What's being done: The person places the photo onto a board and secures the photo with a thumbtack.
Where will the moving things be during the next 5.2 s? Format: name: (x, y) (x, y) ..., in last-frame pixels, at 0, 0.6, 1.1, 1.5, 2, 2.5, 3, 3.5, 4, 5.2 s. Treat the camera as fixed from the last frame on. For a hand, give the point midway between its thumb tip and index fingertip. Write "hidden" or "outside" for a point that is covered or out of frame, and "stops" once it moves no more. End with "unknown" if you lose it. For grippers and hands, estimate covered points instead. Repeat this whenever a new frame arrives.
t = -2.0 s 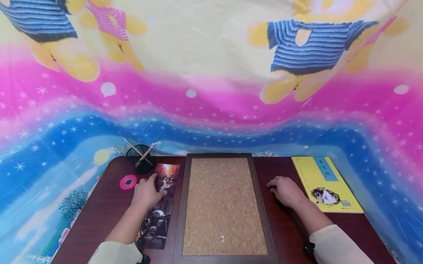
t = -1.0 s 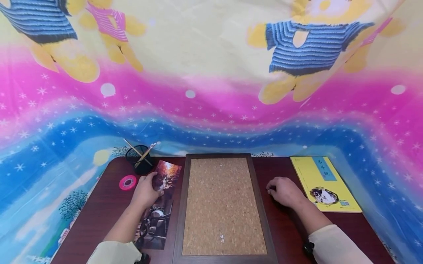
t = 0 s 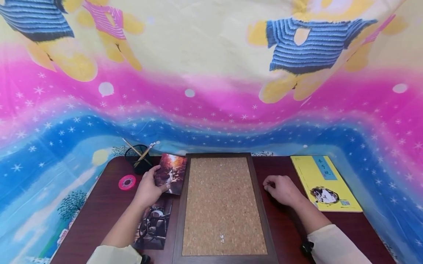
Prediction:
autumn forest stream photo: (171, 174) (185, 175) (193, 174) (198, 172) (205, 174) (213, 174) (217, 175) stops
small thumbtack: (265, 187) (260, 182) (256, 179) (251, 177) (245, 174) (242, 171) (236, 167) (229, 163) (223, 160) (218, 160)
left hand: (165, 176) (178, 176) (186, 175) (193, 173) (200, 174) (207, 174) (212, 178) stops
right hand: (267, 187) (262, 182) (258, 179) (253, 177) (246, 175) (242, 171) (237, 168) (231, 165) (225, 162) (220, 161)

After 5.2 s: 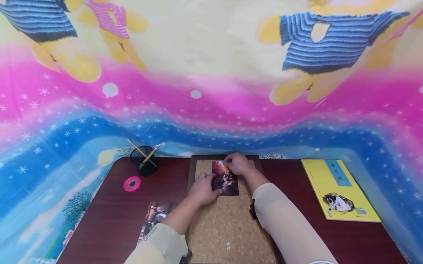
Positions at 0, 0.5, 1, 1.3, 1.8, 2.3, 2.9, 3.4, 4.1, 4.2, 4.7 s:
left hand: (220, 183) (220, 183) (220, 183) (220, 183) (219, 183) (219, 182) (213, 182) (206, 183) (191, 189) (189, 190) (179, 197)
right hand: (226, 163) (226, 162) (226, 161) (226, 162) (225, 162) (231, 163) (241, 168) (252, 174) (269, 183) (271, 184) (279, 188)

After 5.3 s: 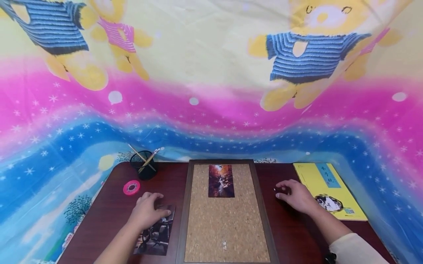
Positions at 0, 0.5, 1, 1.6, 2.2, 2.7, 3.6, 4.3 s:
motorcycle photo: (156, 230) (156, 230) (155, 228) (156, 228) (154, 228) (156, 225) (169, 220) (182, 220)
left hand: (168, 206) (161, 210) (159, 214) (158, 214) (157, 212) (158, 208) (170, 201) (181, 201)

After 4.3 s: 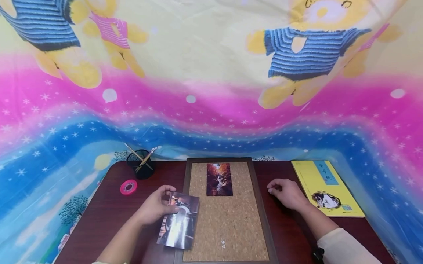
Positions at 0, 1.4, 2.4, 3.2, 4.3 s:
motorcycle photo: (179, 221) (205, 223) (217, 220) (222, 219) (223, 220)
small thumbtack: (270, 191) (257, 193) (242, 197) (231, 198) (222, 198)
left hand: (179, 200) (203, 203) (213, 203) (218, 202) (217, 203)
right hand: (272, 190) (260, 194) (244, 197) (232, 199) (225, 200)

